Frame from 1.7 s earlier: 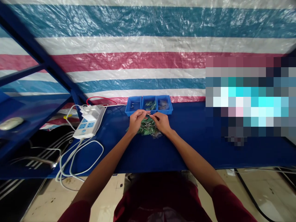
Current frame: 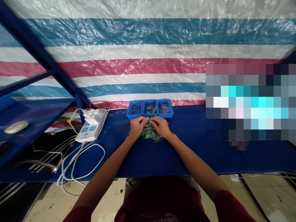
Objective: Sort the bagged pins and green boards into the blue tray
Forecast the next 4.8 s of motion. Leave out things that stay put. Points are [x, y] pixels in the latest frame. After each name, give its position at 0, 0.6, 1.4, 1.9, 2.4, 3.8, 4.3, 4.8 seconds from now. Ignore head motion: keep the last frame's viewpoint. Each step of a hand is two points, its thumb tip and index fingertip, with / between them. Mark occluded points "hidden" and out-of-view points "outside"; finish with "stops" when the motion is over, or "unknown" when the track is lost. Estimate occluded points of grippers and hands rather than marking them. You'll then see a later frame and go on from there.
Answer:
right hand: [150, 121]/[148, 122] [152, 119]/[154, 127] [155, 116]/[157, 126] [154, 116]/[157, 126] [152, 119]/[151, 120] [154, 116]/[158, 126] [153, 118]/[152, 121] [152, 119]/[153, 126]

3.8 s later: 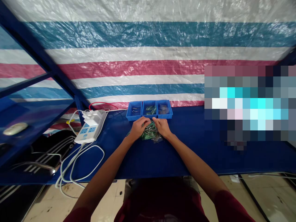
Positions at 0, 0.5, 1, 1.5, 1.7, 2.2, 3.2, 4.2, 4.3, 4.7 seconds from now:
left hand: [150, 122]/[150, 122] [147, 120]/[144, 129] [149, 121]/[149, 124] [147, 119]/[148, 122] [148, 120]/[148, 119] [147, 120]/[149, 118] [149, 121]/[148, 120] [149, 121]/[147, 125] [149, 121]/[149, 123] [146, 117]/[143, 121]
right hand: [153, 118]/[158, 127] [152, 120]/[151, 122] [151, 120]/[153, 127] [155, 118]/[156, 128] [155, 117]/[156, 127] [156, 117]/[155, 125] [153, 119]/[154, 125] [151, 122]/[155, 130] stops

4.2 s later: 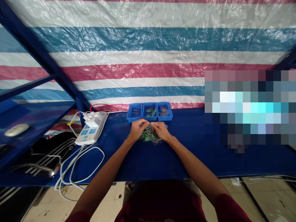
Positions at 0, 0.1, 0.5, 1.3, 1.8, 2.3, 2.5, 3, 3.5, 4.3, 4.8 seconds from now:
small metal pins: [150, 123] [150, 124] [146, 121] [148, 122] [134, 112] [135, 113] hidden hidden hidden hidden hidden
left hand: [149, 122]/[147, 127] [150, 123]/[149, 124] [146, 118]/[143, 123] [149, 122]/[148, 120] [138, 114]/[137, 111] [147, 125]/[143, 125] [148, 126]/[144, 124] [146, 124]/[145, 124] [144, 121]/[144, 123] [148, 121]/[145, 116] [148, 121]/[146, 120]
right hand: [151, 123]/[155, 132] [152, 122]/[156, 132] [155, 120]/[155, 131] [150, 124]/[148, 126] [155, 119]/[153, 124] [154, 121]/[154, 125] [154, 121]/[153, 125] [153, 122]/[153, 126] [153, 122]/[153, 126] [154, 121]/[152, 123] [152, 123]/[151, 122]

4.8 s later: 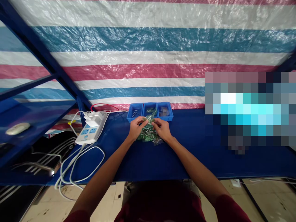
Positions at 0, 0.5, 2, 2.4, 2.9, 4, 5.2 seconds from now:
small clear bag with green board: [149, 120] [148, 119] [144, 123] hidden hidden hidden hidden
left hand: [148, 121]/[146, 120] [149, 121]/[148, 118] [139, 117]/[140, 125] [144, 120]/[145, 121] [148, 126]/[150, 124] [143, 124]/[143, 124] [149, 124]/[149, 126]
right hand: [152, 123]/[151, 122] [156, 121]/[150, 118] [155, 118]/[153, 119] [160, 119]/[158, 118] [155, 124]/[152, 125] [154, 122]/[152, 123] [152, 122]/[151, 126]

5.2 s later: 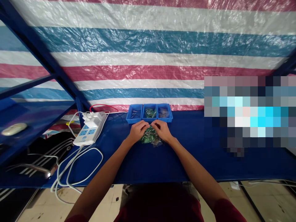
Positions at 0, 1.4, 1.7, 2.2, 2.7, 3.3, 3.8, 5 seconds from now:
left hand: [149, 126]/[149, 127] [146, 122]/[148, 119] [147, 122]/[148, 121] [149, 123]/[150, 125] [149, 122]/[147, 118] [149, 123]/[148, 125] [146, 121]/[145, 129] [148, 123]/[151, 122]

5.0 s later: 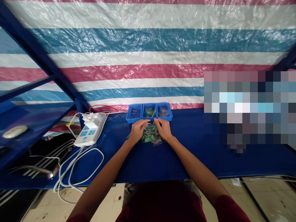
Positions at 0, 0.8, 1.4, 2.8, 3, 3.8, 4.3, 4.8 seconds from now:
small metal pins: [149, 121] [148, 123] [149, 122] [149, 122] [150, 123] [139, 116] [134, 113] [134, 113]
left hand: [148, 123]/[151, 121] [148, 122]/[146, 124] [148, 122]/[146, 123] [148, 122]/[148, 125] [147, 122]/[148, 124] [141, 119]/[144, 117] [144, 144]/[139, 127] [150, 138]/[146, 124]
right hand: [154, 119]/[153, 126] [150, 123]/[152, 129] [153, 121]/[152, 125] [153, 122]/[151, 123] [150, 124]/[150, 126] [152, 122]/[152, 125] [156, 145]/[155, 125] [151, 141]/[153, 123]

